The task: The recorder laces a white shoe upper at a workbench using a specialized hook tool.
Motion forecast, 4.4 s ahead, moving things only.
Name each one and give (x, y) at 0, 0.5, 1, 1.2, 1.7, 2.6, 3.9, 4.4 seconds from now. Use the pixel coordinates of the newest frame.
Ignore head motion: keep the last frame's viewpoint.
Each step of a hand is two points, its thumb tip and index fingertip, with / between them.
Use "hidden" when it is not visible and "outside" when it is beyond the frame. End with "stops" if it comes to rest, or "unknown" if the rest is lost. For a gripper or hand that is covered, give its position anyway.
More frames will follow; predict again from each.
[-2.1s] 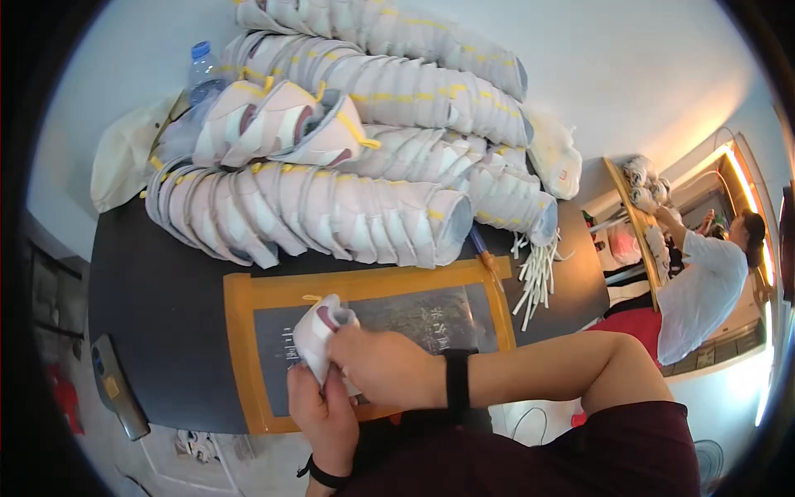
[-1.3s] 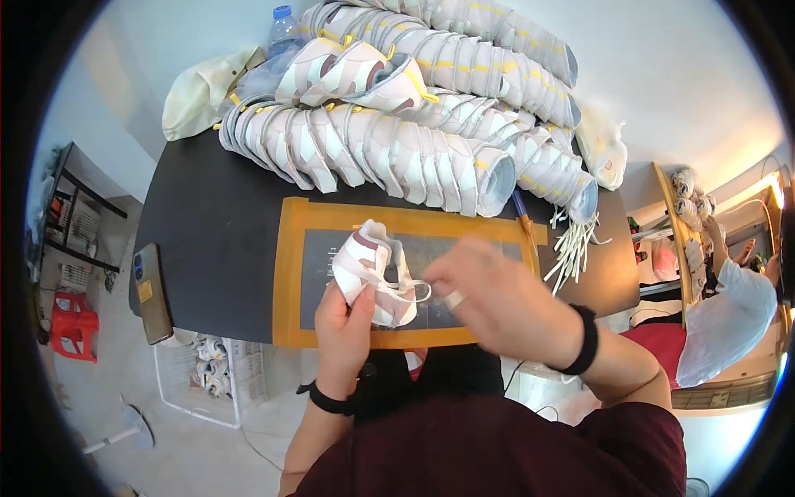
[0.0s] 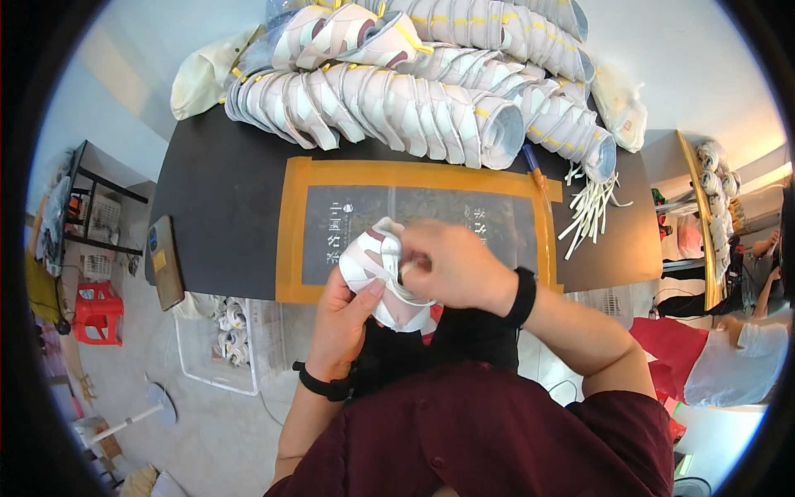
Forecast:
white and pink shoe upper: (383, 276) (381, 276) (378, 275) (372, 273) (376, 273) (377, 282) (395, 255) (406, 254)
green-handled hook tool: hidden (442, 214) (430, 242) (398, 257) (391, 259) hidden (456, 261) (439, 270)
white shoelace: (397, 280) (401, 261) (397, 279) (385, 281) (390, 283) (396, 291) (405, 264) (432, 260)
left hand: (378, 283)/(371, 251) (370, 287)/(363, 257) (364, 284)/(360, 253) (362, 284)/(358, 252) (370, 284)/(364, 252) (351, 273)/(355, 239) (374, 257)/(377, 240) (398, 278)/(397, 260)
right hand: (410, 270)/(407, 261) (437, 220)/(439, 212) (419, 251)/(408, 240) (397, 276)/(388, 266) (390, 276)/(385, 264) (434, 259)/(435, 267) (428, 270)/(428, 260) (410, 274)/(413, 272)

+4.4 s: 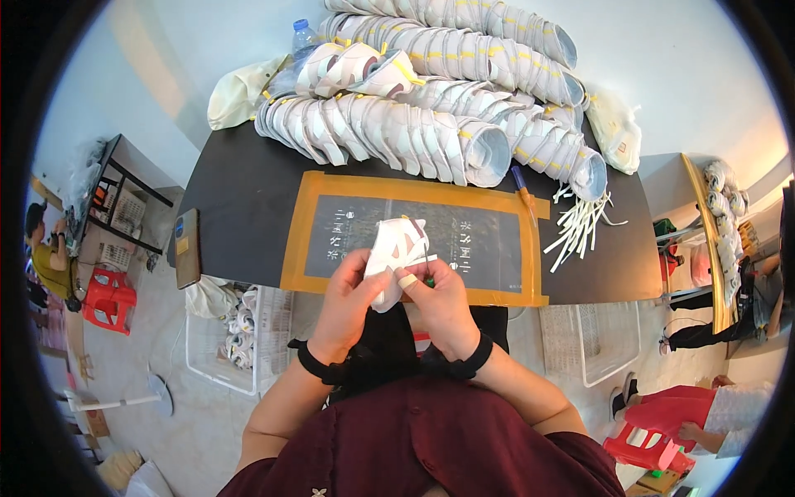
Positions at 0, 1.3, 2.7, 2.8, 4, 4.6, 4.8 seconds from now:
white and pink shoe upper: (395, 255) (385, 255) (382, 255) stops
green-handled hook tool: (425, 273) (439, 256) (421, 269) (421, 272) (426, 276) (428, 284) (426, 285)
white shoelace: (416, 261) (400, 265) (396, 254) stops
left hand: (385, 273)/(386, 260) (374, 235)/(383, 226) (373, 284)/(373, 274) (376, 289)/(377, 278) (393, 290)/(393, 276) stops
right hand: (398, 274)/(402, 274) (430, 251)/(428, 244) (405, 284)/(398, 271) (402, 288)/(394, 273) (408, 273)/(407, 275) stops

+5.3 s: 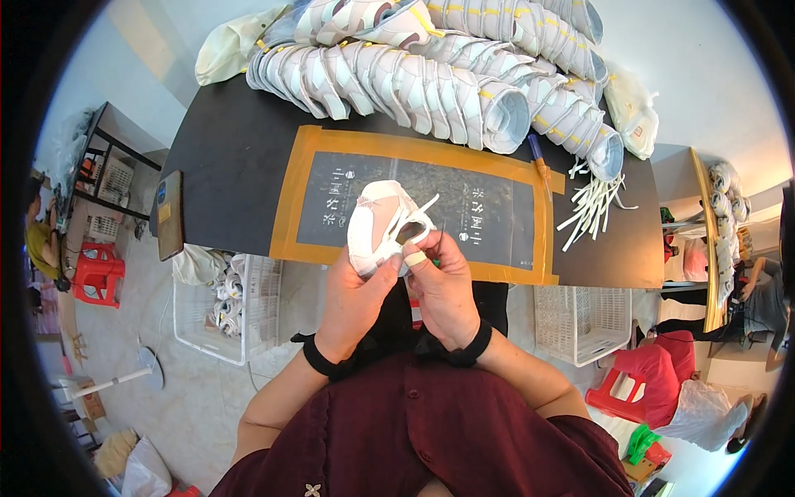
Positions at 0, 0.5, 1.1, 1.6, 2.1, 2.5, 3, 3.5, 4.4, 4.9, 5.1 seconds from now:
white and pink shoe upper: (384, 226) (386, 211) (390, 214) (393, 209) (393, 209) (383, 208) (379, 217) (365, 236) (358, 225) stops
green-handled hook tool: (434, 256) (416, 250) (411, 246) hidden hidden hidden (457, 230) (411, 254) (413, 254) (413, 263) (436, 252)
white shoelace: (405, 222) (410, 207) (414, 207) (426, 201) (419, 205) (418, 204) (390, 211) (380, 226) (372, 212) (368, 210) (362, 212)
left hand: (397, 259)/(392, 234) (399, 244)/(395, 222) (399, 246)/(394, 227) (391, 240)/(388, 230) (386, 245)/(385, 239) (383, 238)/(386, 223) (370, 231)/(376, 220) (373, 253)/(373, 240) (356, 229)/(358, 221) (350, 223)/(351, 218) (335, 224)/(339, 213)
right hand: (410, 246)/(412, 248) (425, 259)/(426, 253) (423, 257)/(420, 247) (416, 244)/(414, 239) (402, 247)/(403, 239) (393, 237)/(396, 225) (432, 245)/(431, 236) (403, 260)/(388, 239) (407, 268)/(402, 256) (405, 272)/(399, 261) (414, 252)/(411, 247)

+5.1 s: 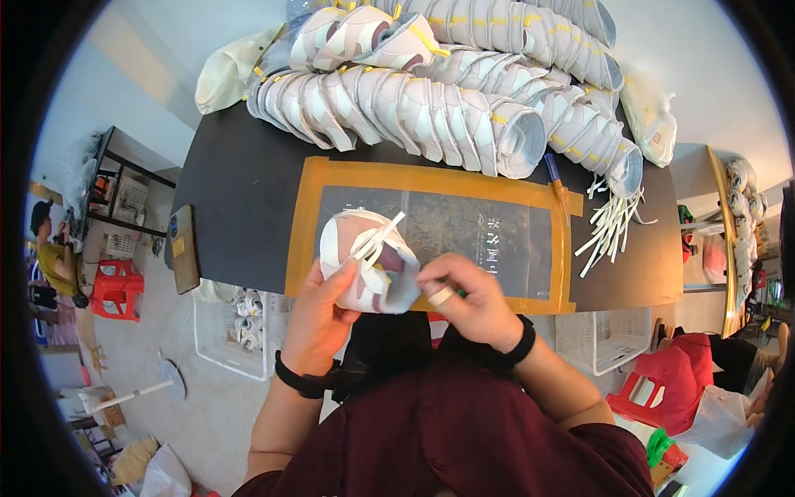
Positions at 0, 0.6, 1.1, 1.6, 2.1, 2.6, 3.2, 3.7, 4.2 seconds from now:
white and pink shoe upper: (369, 258) (392, 308) (408, 306) (400, 284) (394, 325) (406, 368) (425, 381) (424, 379) (410, 286)
green-handled hook tool: (450, 287) (454, 271) (464, 267) (463, 260) (455, 283) (454, 312) (473, 332) (475, 329) hidden
white shoelace: (374, 246) (404, 273) (418, 296) (417, 262) (413, 306) (425, 358) (442, 374) (445, 376) (440, 252)
left hand: (347, 261)/(351, 247) (337, 291)/(374, 286) (387, 312)/(389, 279) (304, 311)/(355, 253) (356, 297)/(384, 278) (377, 392)/(392, 361) (403, 409)/(416, 391) (411, 407)/(427, 382) (434, 395)/(430, 289)
right hand: (428, 288)/(425, 283) (443, 282)/(421, 275) (448, 279)/(441, 257) (464, 284)/(432, 246) (449, 299)/(433, 289) (433, 325)/(434, 323) (445, 349)/(453, 339) (447, 345)/(455, 337) (461, 281)/(446, 255)

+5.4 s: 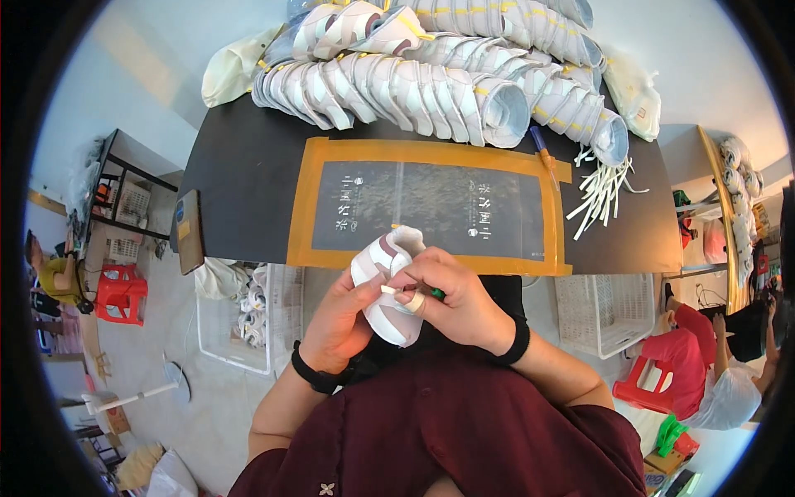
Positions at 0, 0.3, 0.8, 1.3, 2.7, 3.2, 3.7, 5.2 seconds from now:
white and pink shoe upper: (389, 283) (385, 269) (383, 263) (382, 259) (378, 209) (382, 205) (390, 212) (383, 232)
green-handled hook tool: (430, 290) (439, 284) (434, 266) (434, 269) (406, 220) (408, 220) hidden (433, 209)
white shoelace: (394, 288) (395, 288) (399, 277) (404, 280) (401, 223) (405, 221) hidden (400, 247)
left hand: (377, 278)/(387, 248) (381, 274)/(385, 239) (376, 263)/(381, 235) (393, 276)/(384, 241) (391, 225)/(390, 207) (394, 222)/(393, 206) (392, 228)/(391, 214) (372, 235)/(376, 203)
right hand: (400, 300)/(396, 288) (406, 297)/(408, 287) (408, 272)/(411, 269) (409, 273)/(414, 271) (416, 242)/(410, 233) (417, 229)/(412, 230) (414, 230)/(413, 227) (408, 217)/(403, 206)

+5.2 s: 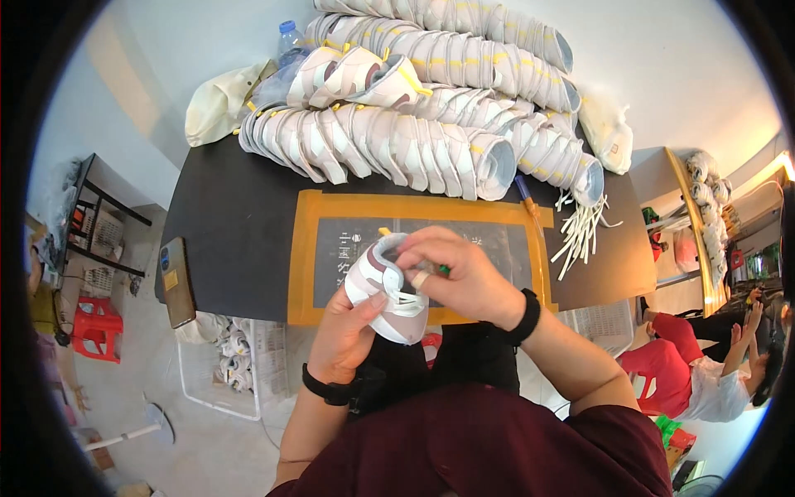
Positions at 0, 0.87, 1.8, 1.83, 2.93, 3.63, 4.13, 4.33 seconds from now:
white and pink shoe upper: (388, 288) (382, 292) (386, 270) (388, 265) (415, 285) stops
left hand: (379, 293)/(378, 259) (374, 297)/(367, 272) (385, 296)/(379, 257) (387, 288)/(385, 253) (408, 272)/(415, 265) (415, 271)/(420, 259) (408, 274)/(418, 267) (401, 289)/(416, 281)
right hand: (414, 276)/(409, 265) (402, 278)/(391, 269) (419, 302)/(421, 295) (416, 303)/(416, 298) (414, 332)/(418, 312) (407, 320)/(427, 288) (414, 316)/(432, 295) (426, 309)/(437, 295)

